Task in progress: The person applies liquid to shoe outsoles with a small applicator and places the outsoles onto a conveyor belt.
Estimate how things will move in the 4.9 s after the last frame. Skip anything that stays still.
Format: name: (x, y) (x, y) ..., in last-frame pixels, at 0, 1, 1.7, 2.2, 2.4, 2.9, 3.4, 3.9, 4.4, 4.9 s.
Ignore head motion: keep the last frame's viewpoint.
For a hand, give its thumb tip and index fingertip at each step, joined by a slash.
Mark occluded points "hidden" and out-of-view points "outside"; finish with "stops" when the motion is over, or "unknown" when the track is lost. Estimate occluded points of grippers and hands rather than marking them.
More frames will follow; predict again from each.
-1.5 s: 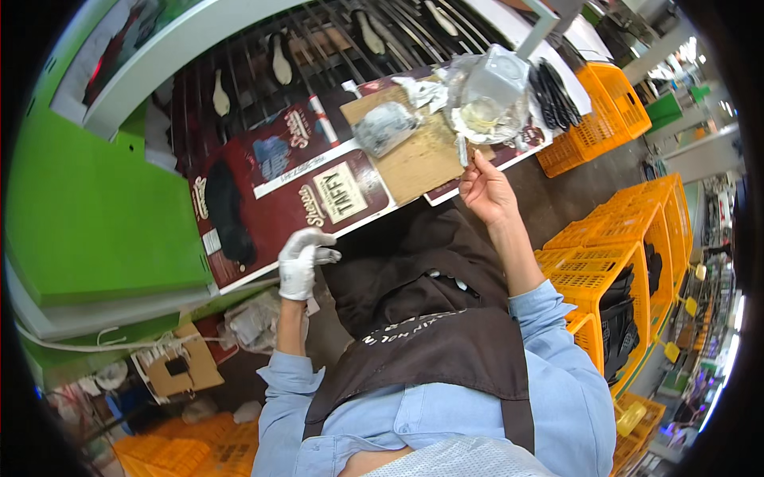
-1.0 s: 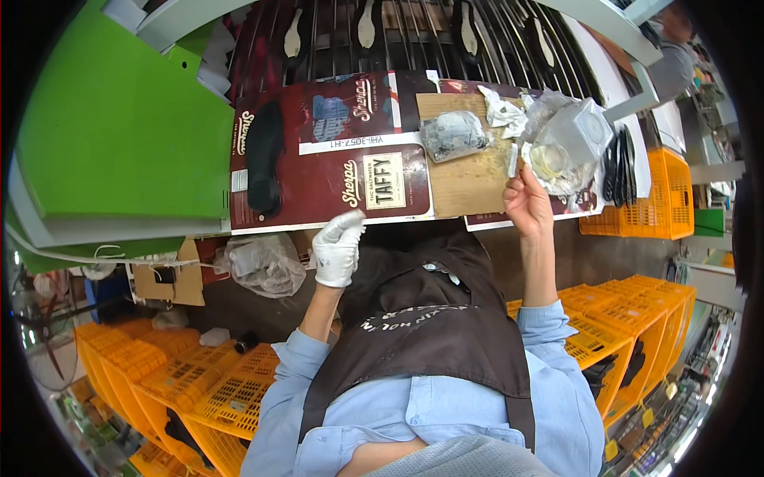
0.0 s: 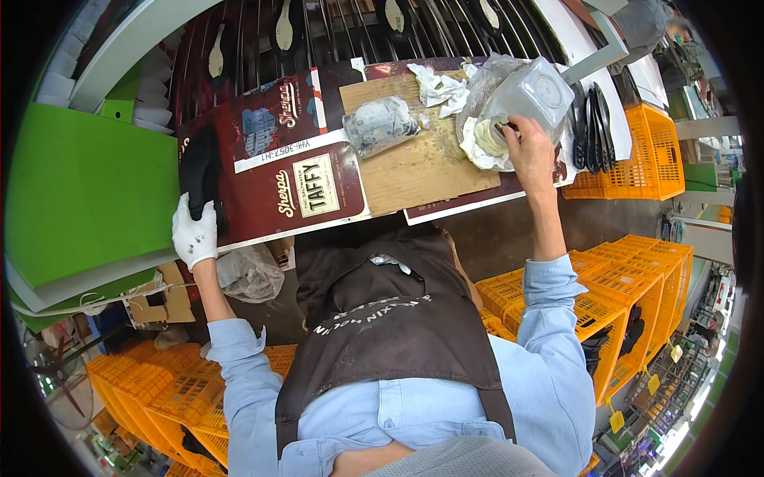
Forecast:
small applicator brush: (504, 128) (522, 137) (408, 111) (401, 140) (415, 119) (432, 85) (404, 88) (371, 129) (356, 129) (343, 135)
black shoe outsole: (198, 174) (290, 161) (388, 157) (387, 158) (388, 157) (386, 160) (379, 161) (371, 170) (368, 172) (365, 176)
left hand: (209, 203)/(187, 194) (290, 209)/(299, 200) (398, 227)/(403, 199) (397, 226)/(402, 198) (397, 227)/(402, 197) (389, 230)/(396, 200) (374, 232)/(380, 195) (363, 230)/(369, 195) stops
right hand: (508, 129)/(512, 118) (534, 143)/(538, 134) (427, 116)/(428, 99) (415, 136)/(414, 125) (427, 114)/(426, 104) (432, 85)/(431, 77) (412, 70)/(411, 63) (373, 101)/(367, 96) (359, 119)/(352, 115) (347, 135)/(340, 129)

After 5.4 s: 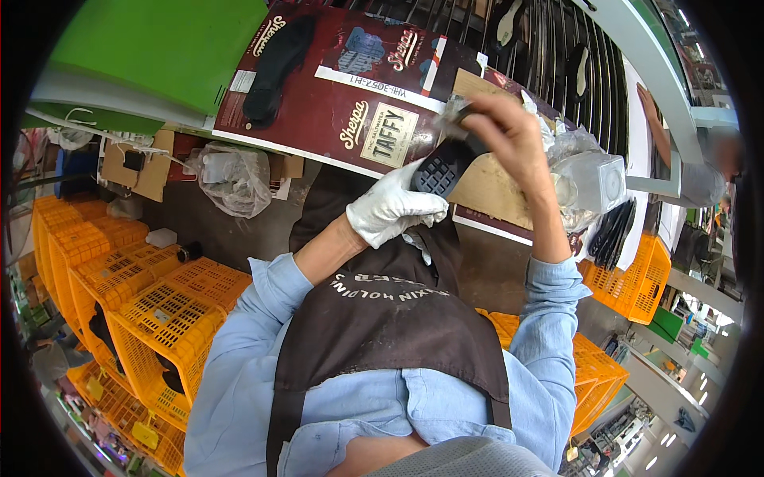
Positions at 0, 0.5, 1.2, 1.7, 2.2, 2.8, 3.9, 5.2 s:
small applicator brush: (456, 116) (482, 143) (464, 213) (457, 184) (455, 211) (466, 181) (525, 115) (469, 107)
black shoe outsole: (452, 159) (466, 147) (474, 149) (484, 149) (481, 149) (486, 145) (478, 148) (460, 142)
left hand: (442, 203)/(449, 174) (428, 165)/(459, 166) (425, 146)/(477, 169) (412, 141)/(474, 166) (414, 136)/(480, 165) (432, 154)/(476, 170) (426, 164)/(449, 152) (397, 146)/(426, 140)
right hand: (475, 121)/(474, 103) (489, 164)/(493, 149) (471, 221)/(478, 207) (467, 208)/(466, 194) (463, 221)/(468, 209) (487, 180)/(487, 168) (537, 112)/(538, 106) (482, 99)/(477, 90)

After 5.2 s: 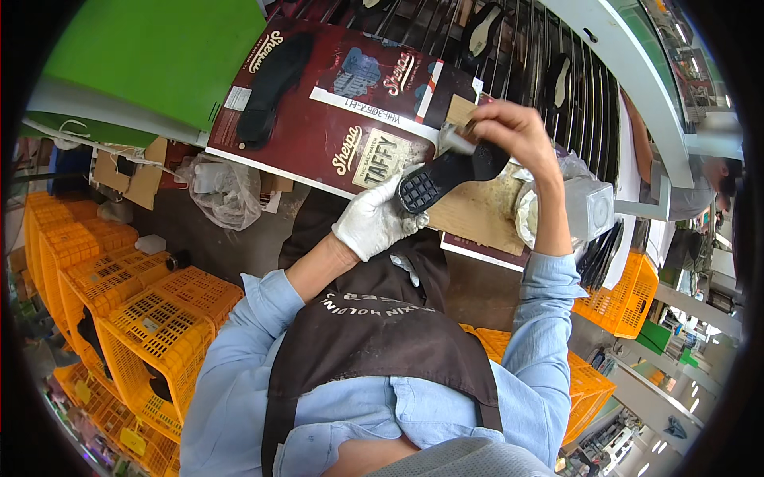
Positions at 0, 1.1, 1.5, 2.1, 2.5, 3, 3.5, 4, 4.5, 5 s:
small applicator brush: (462, 137) (460, 184) (491, 164) (509, 124) (538, 126) (513, 183) (548, 215) (561, 217) (552, 213) (560, 228)
black shoe outsole: (451, 173) (465, 180) (463, 181) (465, 179) (457, 177) hidden hidden hidden hidden hidden
black shoe outsole: (272, 89) (272, 89) (272, 89) (272, 89) (272, 89) (272, 89) (272, 89) (273, 75) (276, 69) (322, 104)
left hand: (388, 175)/(417, 169) (411, 196)/(438, 179) (410, 199)/(437, 183) (403, 197)/(429, 179) (385, 202)/(417, 179) outside (330, 91)/(326, 76) (272, 120)/(248, 103) (272, 109)/(251, 92) (293, 133)/(296, 127)
right hand: (475, 129)/(471, 119) (469, 202)/(474, 191) (509, 164)/(514, 151) (514, 122)/(517, 108) (550, 133)/(557, 123) (530, 191)/(536, 177) (555, 222)/(564, 212) (564, 222)/(572, 214) (553, 218)/(562, 212) (559, 234)/(568, 229)

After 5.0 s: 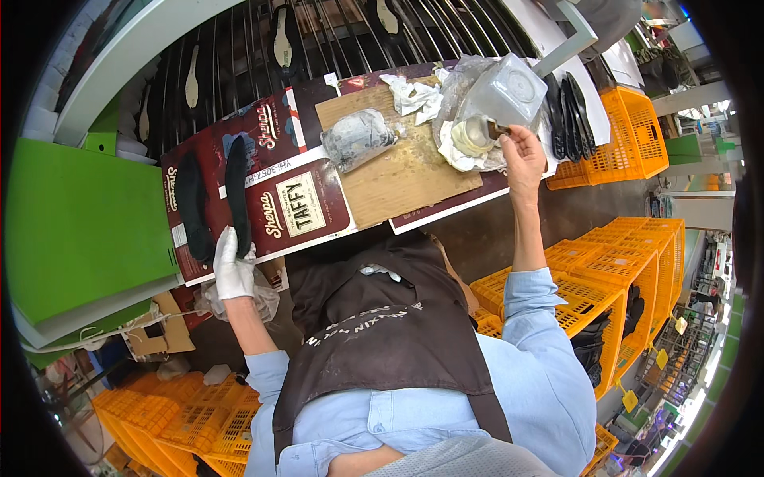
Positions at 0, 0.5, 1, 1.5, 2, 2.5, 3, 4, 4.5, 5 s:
small applicator brush: (498, 131) (510, 125) (495, 124) (376, 112) (376, 146) (389, 105) (396, 78) (342, 166) (329, 170) (331, 129)
black shoe outsole: (236, 194) (243, 192) (351, 166) (361, 171) (361, 171) (359, 170) (355, 173) (345, 195) (342, 199) (337, 188)
left hand: (229, 233)/(232, 225) (252, 227)/(256, 217) (365, 220)/(363, 204) (375, 232)/(379, 204) (373, 230)/(376, 201) (369, 232)/(371, 200) (359, 236)/(362, 203) (343, 236)/(349, 203) (353, 240)/(352, 207) (353, 237)/(350, 207)
right hand: (500, 137)/(506, 126) (516, 135)/(521, 121) (503, 133)/(504, 122) (395, 116)/(391, 100) (389, 139)/(386, 129) (396, 101)/(394, 92) (393, 74)/(391, 67) (339, 137)/(328, 132) (334, 157)/(324, 150) (342, 135)/(330, 125)

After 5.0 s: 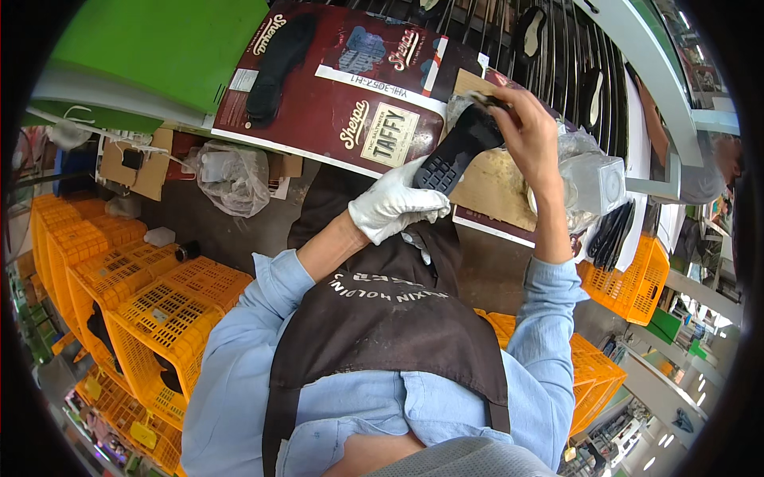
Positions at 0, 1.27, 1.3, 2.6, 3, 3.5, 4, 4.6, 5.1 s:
small applicator brush: (487, 103) (456, 203) (454, 213) (461, 196) (499, 141) (534, 123) (533, 105) (501, 83) (458, 104)
black shoe outsole: (457, 149) (474, 148) (475, 149) (484, 144) (479, 148) (478, 147) (469, 149) (459, 144) (452, 145)
left hand: (444, 199)/(451, 173) (414, 142)/(473, 164) (416, 142)/(475, 166) (427, 151)/(474, 166) (441, 175)/(467, 178) (435, 174)/(456, 160) (408, 162)/(432, 147) (393, 154)/(423, 140) (390, 151)/(423, 145)
right hand: (491, 114)/(490, 99) (473, 213)/(474, 198) (471, 219)/(473, 204) (480, 197)/(484, 181) (517, 141)/(522, 133) (537, 121)/(540, 113) (533, 100)/(535, 95) (505, 87)/(500, 78) (471, 96)/(466, 85)

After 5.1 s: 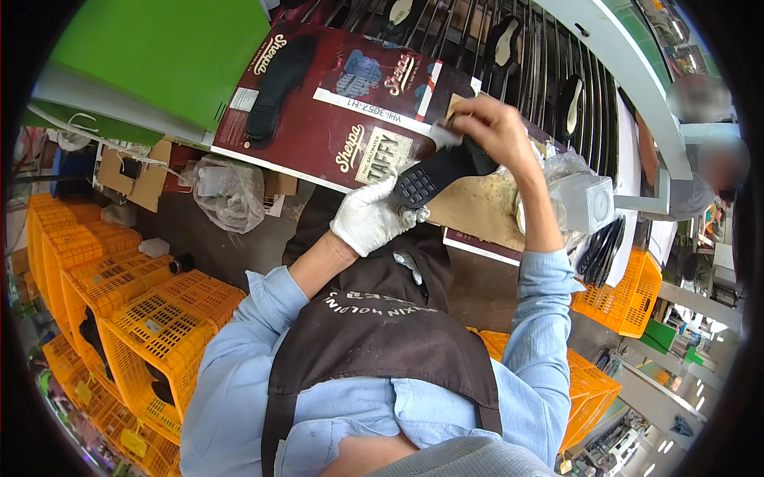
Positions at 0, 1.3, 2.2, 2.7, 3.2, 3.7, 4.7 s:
small applicator brush: (450, 130) (483, 155) (535, 218) (542, 222) (555, 209) (553, 212) (561, 222)
black shoe outsole: (444, 171) (450, 170) outside hidden hidden hidden hidden
black shoe outsole: (278, 89) (278, 89) (278, 89) (278, 89) (279, 79) (279, 78) (355, 105)
left hand: (384, 176)/(416, 170) (387, 181)/(415, 175) outside (431, 84)/(436, 86) (277, 129)/(252, 108) (269, 109)/(249, 97) (331, 145)/(337, 142)
right hand: (463, 122)/(458, 111) (497, 163)/(499, 150) (542, 226)/(549, 215) (550, 230)/(554, 219) (561, 212)/(568, 208) (556, 215)/(563, 209) (561, 232)/(570, 228)

